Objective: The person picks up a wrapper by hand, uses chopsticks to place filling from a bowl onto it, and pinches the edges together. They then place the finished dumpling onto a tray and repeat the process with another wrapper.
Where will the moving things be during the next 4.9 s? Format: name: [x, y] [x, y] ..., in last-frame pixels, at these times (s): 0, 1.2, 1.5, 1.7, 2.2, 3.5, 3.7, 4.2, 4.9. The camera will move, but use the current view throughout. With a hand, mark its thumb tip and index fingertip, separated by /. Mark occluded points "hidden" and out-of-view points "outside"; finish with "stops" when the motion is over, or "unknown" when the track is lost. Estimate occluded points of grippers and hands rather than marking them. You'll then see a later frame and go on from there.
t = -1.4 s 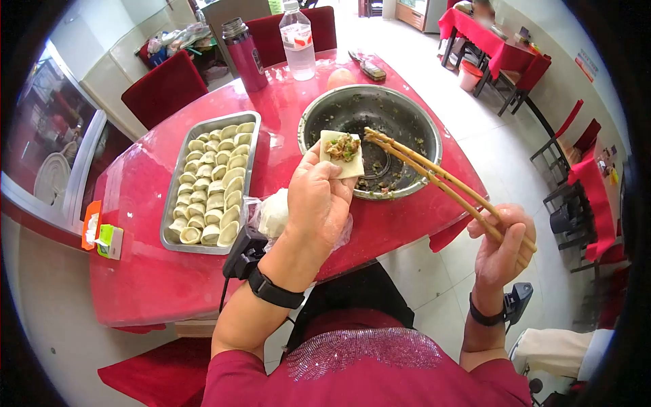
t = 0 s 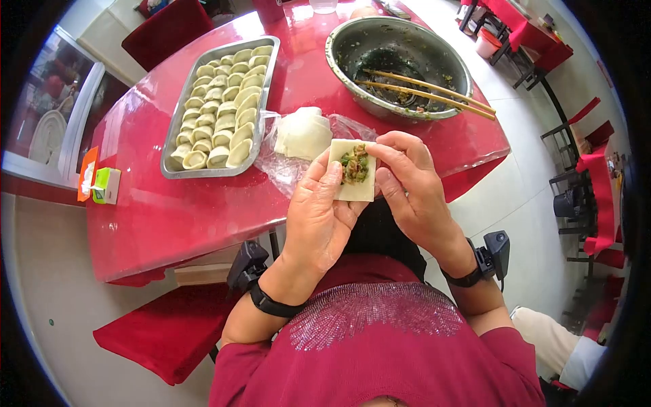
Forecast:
filled dumpling: [353, 170] [345, 187] [348, 192] [349, 193] [350, 198] [376, 214] [378, 214] [387, 213] [394, 219]
left hand: [333, 163]/[346, 142] [326, 178]/[345, 162] [326, 182]/[345, 168] [325, 184]/[345, 170] [329, 189]/[353, 175] [364, 210]/[378, 194] [365, 208]/[382, 191] [380, 221]/[392, 190] [382, 224]/[391, 204]
right hand: [380, 172]/[376, 152] [360, 190]/[364, 184] [368, 199]/[372, 190] [370, 210]/[372, 203] [373, 234]/[366, 224] [381, 222]/[397, 213] [384, 219]/[398, 213] [392, 212]/[406, 197] [397, 222]/[406, 202]

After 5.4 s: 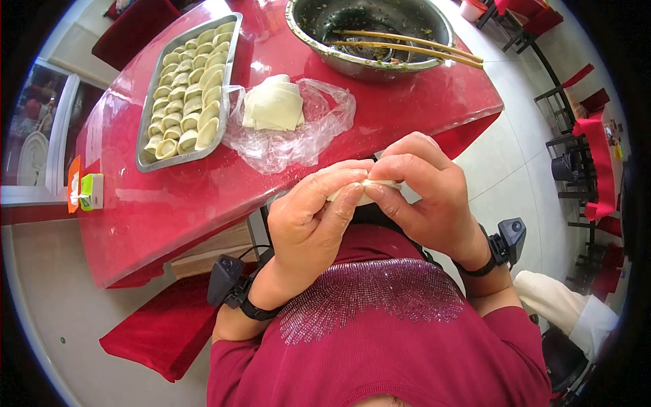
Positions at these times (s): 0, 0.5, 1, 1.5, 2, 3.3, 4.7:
filled dumpling: [366, 190] [299, 165] [311, 175] [320, 179] [310, 179] [343, 172] [354, 203]
left hand: [359, 189]/[360, 170] [272, 159]/[292, 142] [290, 170]/[306, 159] [305, 170]/[318, 155] [269, 178]/[292, 156] [309, 179]/[297, 177] [330, 194]/[326, 175]
right hand: [371, 187]/[379, 175] [322, 162]/[320, 137] [326, 162]/[332, 155] [327, 163]/[335, 150] [337, 188]/[339, 172] [372, 170]/[368, 155] [363, 201]/[366, 187]

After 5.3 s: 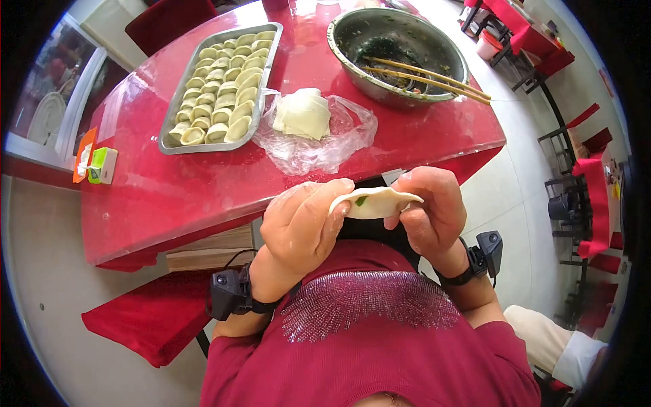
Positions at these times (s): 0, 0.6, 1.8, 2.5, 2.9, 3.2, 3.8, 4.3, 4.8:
filled dumpling: [374, 202] [369, 205] [363, 172] [371, 177] [377, 168] [359, 162] [339, 174] [283, 154] [166, 132]
left hand: [344, 196]/[343, 177] [355, 208]/[344, 168] [349, 184]/[351, 174] [366, 201]/[377, 184] [370, 216]/[381, 191] [344, 198]/[337, 144] [332, 186]/[325, 147] [279, 161]/[271, 129] [166, 133]/[168, 118]
right hand: [389, 212]/[401, 184] [381, 203]/[390, 185] [373, 175]/[358, 173] [375, 185]/[357, 164] [377, 175]/[359, 163] [367, 167]/[343, 172] [329, 195]/[322, 183] [326, 172]/[321, 156] [376, 153]/[370, 140]

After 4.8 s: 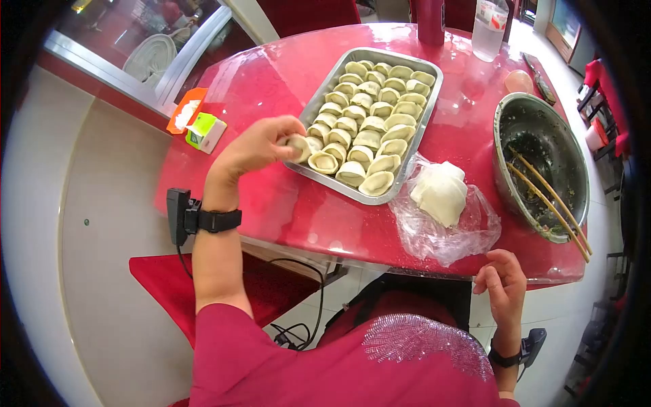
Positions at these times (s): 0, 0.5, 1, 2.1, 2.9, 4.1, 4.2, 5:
pair of wooden chopsticks: [550, 202] [550, 202] [550, 202] [546, 207] [568, 207] [568, 235] [563, 224] [577, 177]
square dough wrapper: hidden hidden hidden [461, 203] [457, 201] [470, 216] [474, 216] [472, 193]
left hand: [298, 153]/[304, 136] [298, 154]/[306, 141] [440, 188]/[452, 175] [427, 205]/[433, 202] [447, 193]/[448, 174] [467, 191]/[476, 201] [477, 189]/[483, 203] [468, 199]/[482, 193]
right hand: [487, 269]/[488, 254] [488, 270]/[488, 257] [523, 270]/[524, 258] [577, 251]/[576, 237] [592, 238]/[596, 229] [593, 289]/[594, 277] [594, 269]/[594, 257] [610, 195]/[605, 190]

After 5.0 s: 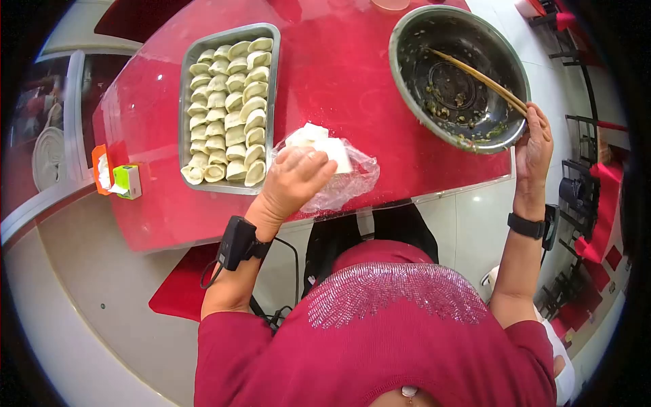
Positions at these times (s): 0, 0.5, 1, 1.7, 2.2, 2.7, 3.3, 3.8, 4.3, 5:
pair of wooden chopsticks: [486, 81] [506, 111] [549, 118] [609, 175] [600, 178] [609, 213] hidden hidden hidden hidden
large metal filling bowl: [459, 79] [459, 79] [457, 83] [471, 23] outside outside outside outside outside outside
square dough wrapper: [334, 156] [346, 140] stops
left hand: [324, 172]/[334, 166] [329, 142]/[325, 129] [416, 53]/[417, 57] [423, 61]/[421, 13] [330, 75]/outside [250, 117]/[213, 63] [220, 123]/[184, 68] [239, 130]/[208, 62] [225, 132]/[194, 71] [216, 123]/[179, 71]
right hand: [532, 112]/[526, 103] [535, 139]/[526, 130] [553, 116]/[548, 110] [611, 182]/[605, 175] [606, 200]/[599, 185] [610, 218]/[607, 200] unknown

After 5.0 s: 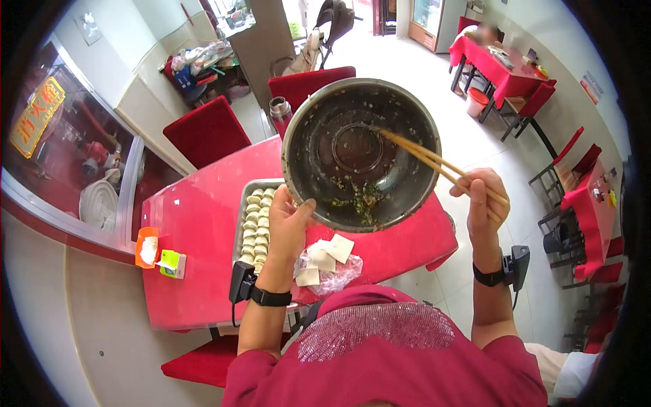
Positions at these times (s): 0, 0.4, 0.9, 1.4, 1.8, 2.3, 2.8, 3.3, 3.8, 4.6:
pair of wooden chopsticks: [440, 167] [402, 190] [406, 177] [409, 189] [409, 189] [416, 182] [417, 191] [419, 168] [409, 203] [404, 235]
large metal filling bowl: [361, 155] [379, 165] [378, 163] [380, 164] [381, 161] [379, 160] [373, 156] [377, 160] [381, 162] [364, 157]
left hand: [313, 201]/[307, 189] [326, 203]/[320, 185] [327, 203]/[321, 186] [329, 203]/[324, 184] [333, 201]/[329, 184] [332, 202]/[327, 186] [329, 202]/[322, 184] [330, 205]/[324, 189] stops
right hand: [476, 182]/[467, 179] [434, 184]/[427, 185] [438, 174]/[430, 173] [435, 178]/[427, 179] [429, 178]/[421, 183] [437, 177]/[429, 181] [438, 173]/[429, 176] [438, 180]/[433, 177] [427, 210]/[425, 207] [414, 252]/[414, 244]

